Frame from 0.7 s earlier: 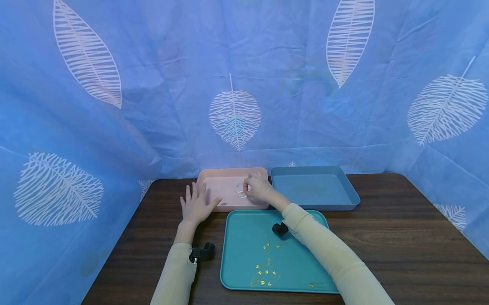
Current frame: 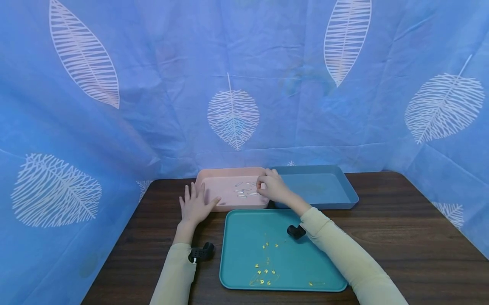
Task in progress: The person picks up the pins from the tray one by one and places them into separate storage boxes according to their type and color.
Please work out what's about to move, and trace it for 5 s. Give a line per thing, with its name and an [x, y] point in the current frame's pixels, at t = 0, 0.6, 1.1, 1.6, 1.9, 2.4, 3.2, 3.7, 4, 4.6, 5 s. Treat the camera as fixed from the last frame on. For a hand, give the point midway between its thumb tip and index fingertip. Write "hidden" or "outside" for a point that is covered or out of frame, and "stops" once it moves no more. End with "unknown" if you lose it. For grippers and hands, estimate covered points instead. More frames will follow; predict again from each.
right hand: [264, 191] [282, 190] [300, 193] [318, 191] [331, 186] [342, 186] [344, 192] unknown

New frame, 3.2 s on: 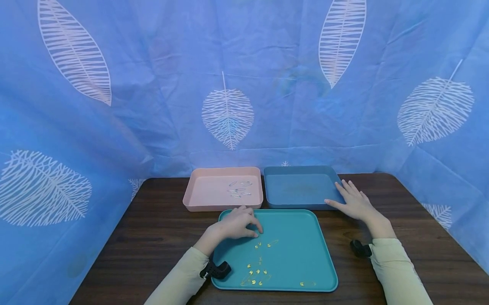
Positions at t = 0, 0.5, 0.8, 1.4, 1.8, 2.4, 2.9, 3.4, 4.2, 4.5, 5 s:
gold safety pin: [259, 236] [259, 237] [261, 239] [262, 237] [262, 230] [268, 212] [274, 200] [278, 187] [283, 179] stops
left hand: [265, 235] [264, 237] [262, 238] [262, 236] [263, 229] [269, 212] [276, 200] [280, 187] [285, 177] stops

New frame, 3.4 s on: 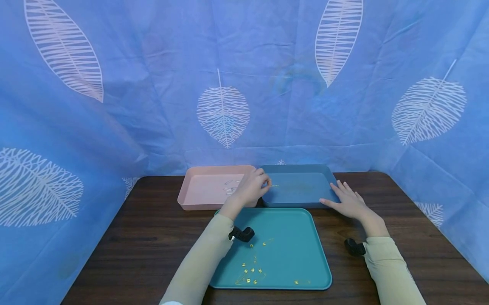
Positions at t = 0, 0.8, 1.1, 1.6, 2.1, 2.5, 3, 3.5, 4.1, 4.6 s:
left hand: [276, 186] [281, 175] [281, 175] [281, 174] [282, 174] [279, 175] [275, 181] [269, 190] [265, 205] [262, 218]

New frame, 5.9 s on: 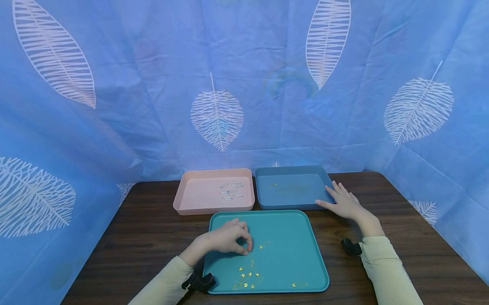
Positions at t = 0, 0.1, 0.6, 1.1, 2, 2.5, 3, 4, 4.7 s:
gold safety pin: [250, 252] [250, 253] [251, 255] [255, 250] [267, 221] [276, 204] [280, 194] [277, 186] [273, 188]
left hand: [255, 254] [254, 254] [253, 254] [256, 250] [270, 222] [278, 206] [282, 195] [280, 186] [279, 186]

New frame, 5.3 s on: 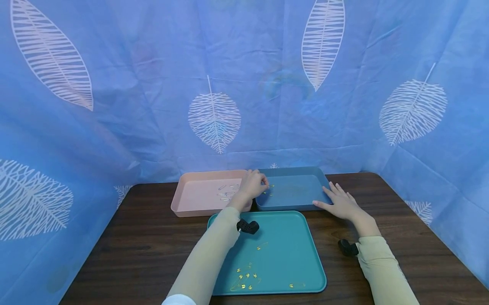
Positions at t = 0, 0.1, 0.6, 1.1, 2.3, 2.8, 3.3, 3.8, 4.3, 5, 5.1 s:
gold safety pin: [262, 247] [262, 247] [262, 247] [262, 247] [262, 247] [262, 247] [265, 247] [265, 251] [267, 242] [274, 222] [276, 219]
left hand: [274, 187] [273, 187] [271, 191] [266, 201] [266, 233] [265, 247] [265, 249] [264, 249] [266, 240] [275, 220] [277, 217]

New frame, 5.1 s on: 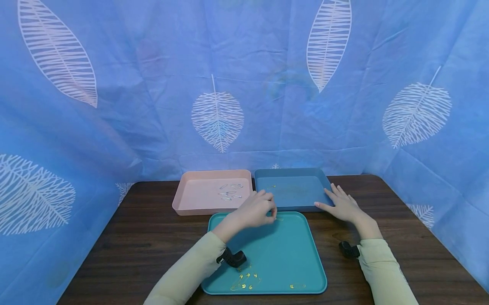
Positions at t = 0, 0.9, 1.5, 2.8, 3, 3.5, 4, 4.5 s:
gold safety pin: [278, 219] [287, 198] [285, 191] [282, 186] [282, 187] [278, 191] stops
left hand: [279, 217] [289, 199] [287, 192] [285, 187] [285, 187] [284, 187] [280, 187] [273, 191]

